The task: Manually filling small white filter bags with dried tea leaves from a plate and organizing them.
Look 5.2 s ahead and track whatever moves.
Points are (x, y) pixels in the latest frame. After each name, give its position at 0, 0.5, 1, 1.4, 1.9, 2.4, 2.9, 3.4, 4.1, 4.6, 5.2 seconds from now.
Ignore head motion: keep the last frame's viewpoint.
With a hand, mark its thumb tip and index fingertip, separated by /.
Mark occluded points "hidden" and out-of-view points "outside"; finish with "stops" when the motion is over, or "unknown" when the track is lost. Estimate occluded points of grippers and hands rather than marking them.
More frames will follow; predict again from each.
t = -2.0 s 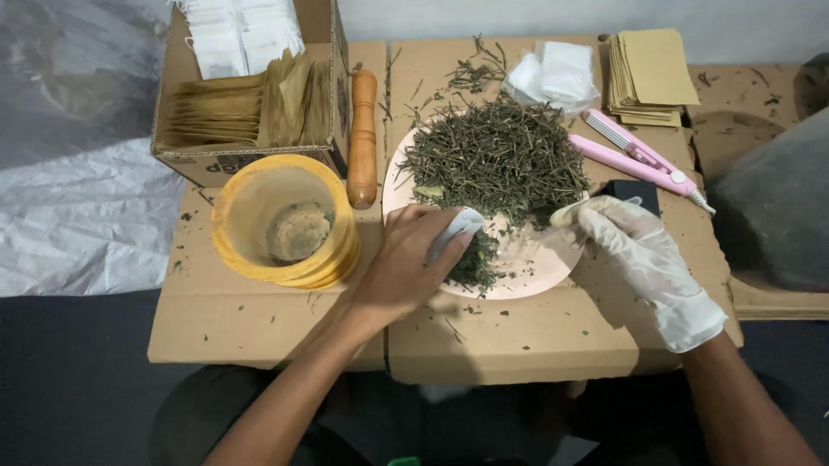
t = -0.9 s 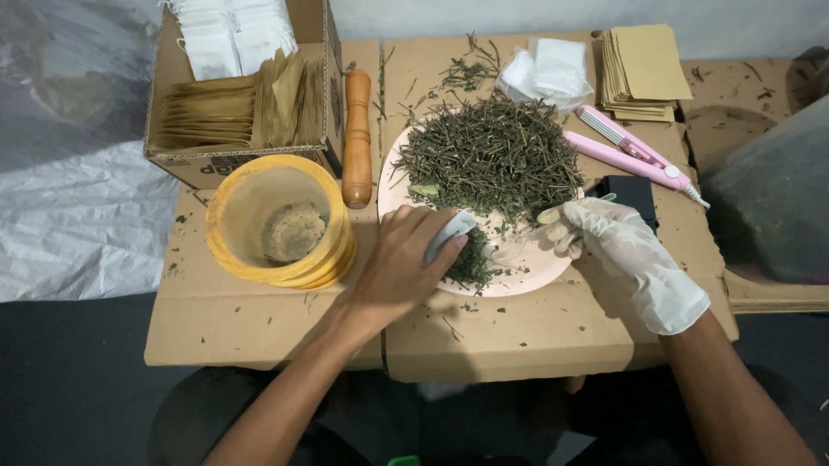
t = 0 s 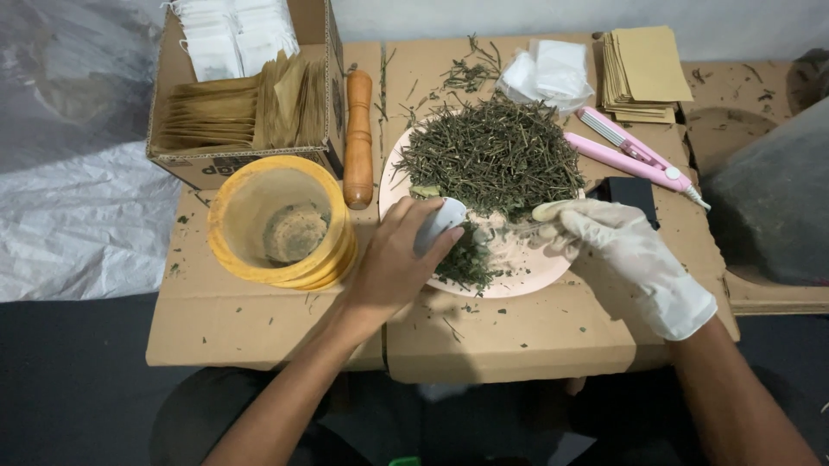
white filter bag: (440, 224) (429, 233) (430, 225) (437, 226) (484, 239) (498, 240) (491, 238) (493, 234) (458, 221) (467, 231) (465, 237)
clear plastic spoon: (521, 229) (540, 217) (525, 236) (518, 240) hidden hidden hidden hidden (525, 234) (535, 217) (508, 237)
left hand: (460, 234)/(444, 209) (459, 235)/(432, 221) (443, 217)/(445, 209) (443, 218)/(450, 206) (469, 236)/(468, 234) (470, 242)/(476, 237) (469, 240)/(469, 231) (479, 250)/(475, 245) (451, 226)/(447, 206) (454, 233)/(460, 216) (458, 219)/(454, 187)
right hand: (558, 214)/(545, 211) (578, 211)/(560, 203) (534, 267)/(525, 233) (537, 274)/(521, 227) (492, 248)/(496, 245) (498, 253)/(494, 249) (485, 265)/(487, 251) (484, 268)/(486, 256) (530, 256)/(537, 244) (556, 236)/(546, 212) (515, 260)/(511, 242)

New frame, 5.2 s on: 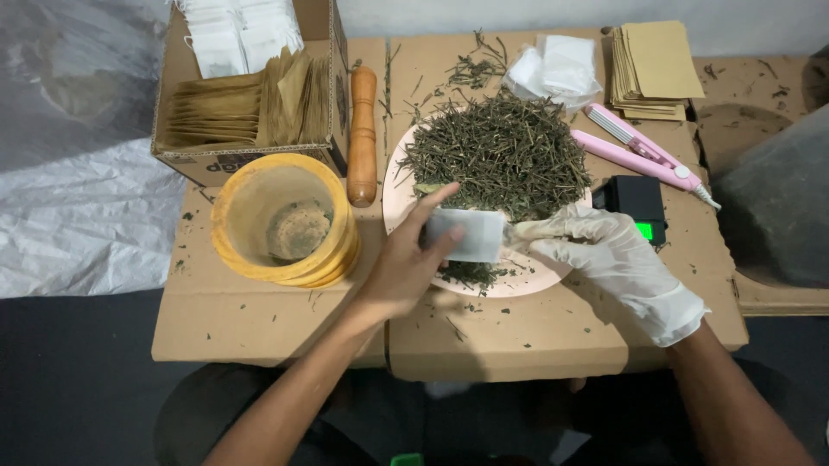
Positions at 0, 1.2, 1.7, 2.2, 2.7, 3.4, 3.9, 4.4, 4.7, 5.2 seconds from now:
white filter bag: (469, 236) (474, 244) (477, 246) (462, 239) (448, 225) (461, 243) (462, 250) (451, 231) (443, 220) (480, 235)
clear plastic spoon: (513, 236) (512, 245) (519, 247) (503, 245) (512, 239) (502, 251) (499, 255) (509, 247) (515, 226) hidden
left hand: (462, 218)/(458, 185) (464, 241)/(462, 197) (468, 238)/(466, 196) (457, 234)/(454, 202) (449, 219)/(445, 188) (458, 236)/(455, 205) (470, 244)/(467, 212) (453, 224)/(445, 195) (444, 214)/(437, 180) (475, 239)/(469, 206)
right hand: (520, 260)/(516, 241) (499, 265)/(503, 247) (506, 272)/(510, 248) (496, 262)/(502, 244) (526, 258)/(525, 243) (497, 271)/(498, 250) (486, 276)/(486, 258) (512, 267)/(512, 251) (519, 252)/(521, 234) (501, 244)/(510, 234)

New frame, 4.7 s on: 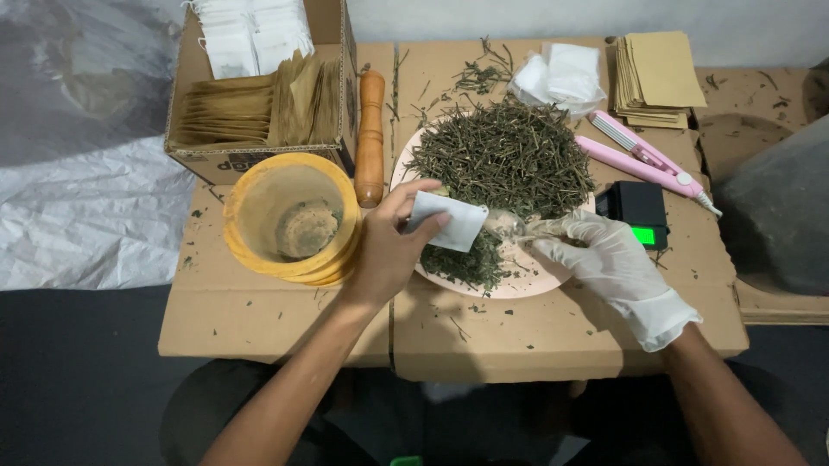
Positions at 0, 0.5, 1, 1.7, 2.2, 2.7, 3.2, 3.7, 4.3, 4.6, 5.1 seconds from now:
white filter bag: (449, 221) (485, 236) (505, 243) (504, 227) (499, 217) (501, 217) (502, 217) (503, 217) (503, 227) stops
left hand: (450, 215)/(444, 182) (481, 240)/(475, 208) (490, 247)/(489, 241) (504, 252)/(485, 232) (499, 252)/(483, 249) (482, 243)/(479, 248) (491, 238)/(492, 239) (490, 239)/(488, 243) (497, 248)/(490, 256) (506, 254)/(489, 265) (495, 253)/(483, 262)
right hand: (523, 255)/(525, 237) (506, 246)/(515, 237) (512, 242)/(514, 234) (483, 260)/(494, 244) (499, 254)/(501, 252) (507, 253)/(509, 247) (488, 258)/(496, 254) (504, 257)/(509, 256) (491, 255)/(497, 247) stops

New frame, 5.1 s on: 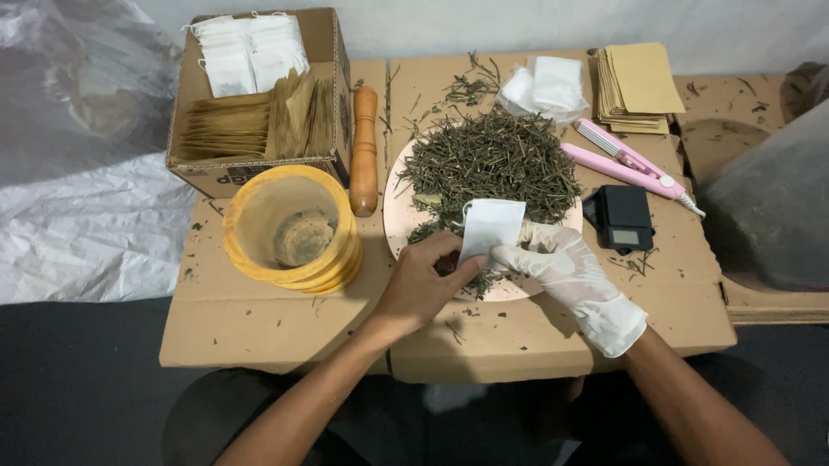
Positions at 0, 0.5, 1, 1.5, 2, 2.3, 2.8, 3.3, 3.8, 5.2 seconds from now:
white filter bag: (491, 232) (474, 227) (477, 230) (479, 233) (503, 258) (554, 212) (635, 196) (630, 199) (643, 184) (497, 255)
left hand: (485, 255)/(474, 265) (464, 243)/(466, 240) (468, 246)/(466, 251) (475, 245)/(470, 248) (493, 268)/(494, 260) (479, 258)/(481, 247) (461, 240)/(467, 231) (470, 243)/(478, 233) (466, 244)/(472, 233) (483, 277)/(473, 275)
right hand: (488, 257)/(490, 253) (597, 229)/(598, 215) (648, 233)/(650, 213) (634, 228)/(641, 211) (518, 245)/(520, 236) (568, 190)/(572, 180) (678, 194)/(712, 171) (663, 198)/(686, 198) (664, 173)/(679, 154) (510, 250)/(507, 235)

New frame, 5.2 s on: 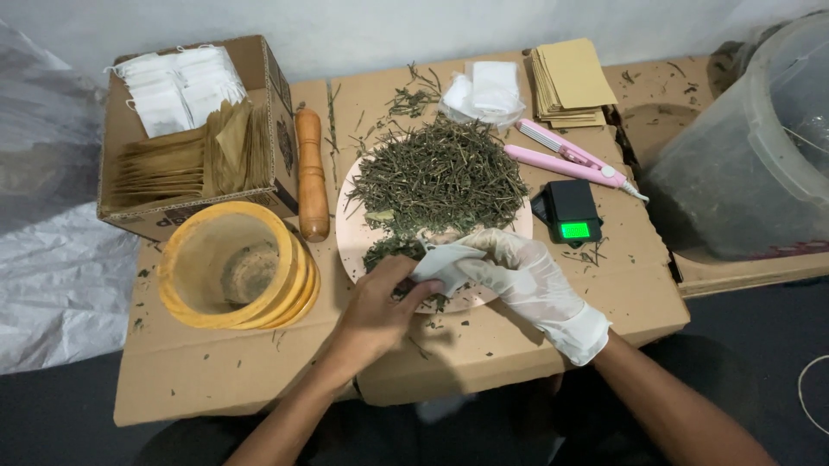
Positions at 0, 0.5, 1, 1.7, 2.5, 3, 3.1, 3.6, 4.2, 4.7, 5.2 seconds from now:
white filter bag: (447, 265) (441, 249) (449, 252) (454, 265) (596, 188) (594, 189) (594, 189) (610, 171) (493, 245) (194, 62) (170, 100)
left hand: (435, 289)/(426, 288) (443, 277)/(433, 277) (439, 279)/(431, 276) (442, 293)/(437, 293) (427, 275)/(428, 263) (424, 277)/(424, 256) (424, 277)/(424, 256) (430, 280)/(431, 260) (485, 264)/(460, 201) (238, 64)/(212, 74) (175, 115)/(134, 38)
right hand: (456, 260)/(452, 245) (423, 273)/(424, 248) (445, 276)/(437, 257) (471, 255)/(467, 238) (638, 178)/(661, 181) (622, 182)/(648, 195) (623, 184)/(653, 193) (632, 171)/(665, 139) (528, 221)/(516, 211) (251, 41)/(243, 48) (201, 87)/(201, 88)

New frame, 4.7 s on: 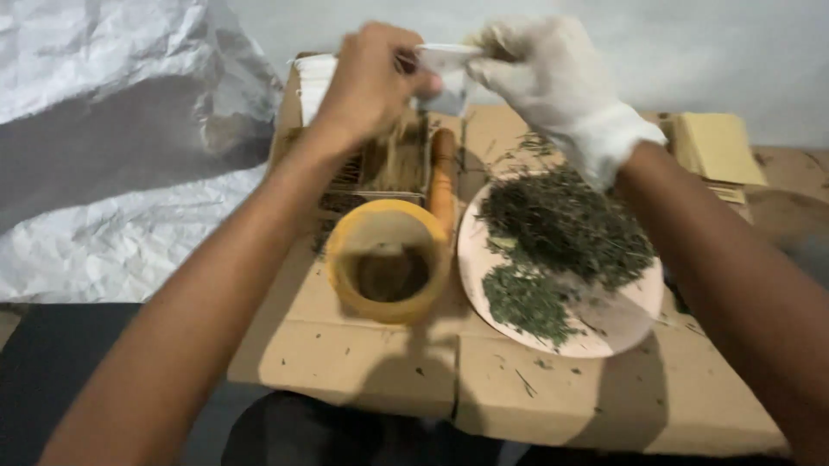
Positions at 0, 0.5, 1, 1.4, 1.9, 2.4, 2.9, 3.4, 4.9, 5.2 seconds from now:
white filter bag: (444, 78) (339, 98) (340, 111) (331, 108) stops
white filter bag: hidden hidden hidden hidden hidden hidden hidden (642, 151) (576, 302) (572, 308)
left hand: (444, 83)/(422, 87) (332, 111)/(328, 40) (331, 130)/(340, 52) (325, 130)/(330, 43) (479, 210)/(484, 200) (646, 159)/(655, 146) (614, 147)/(610, 149) (616, 151)/(625, 148) (612, 308)/(593, 281) (599, 299)/(588, 288)
right hand: (481, 67)/(469, 71) (357, 91)/(358, 91) (342, 105)/(349, 101) (360, 80)/(365, 73) (501, 218)/(507, 219) (671, 182)/(677, 169) (632, 162)/(641, 156) (637, 166)/(646, 156) (595, 294)/(593, 276) (587, 307)/(584, 290)

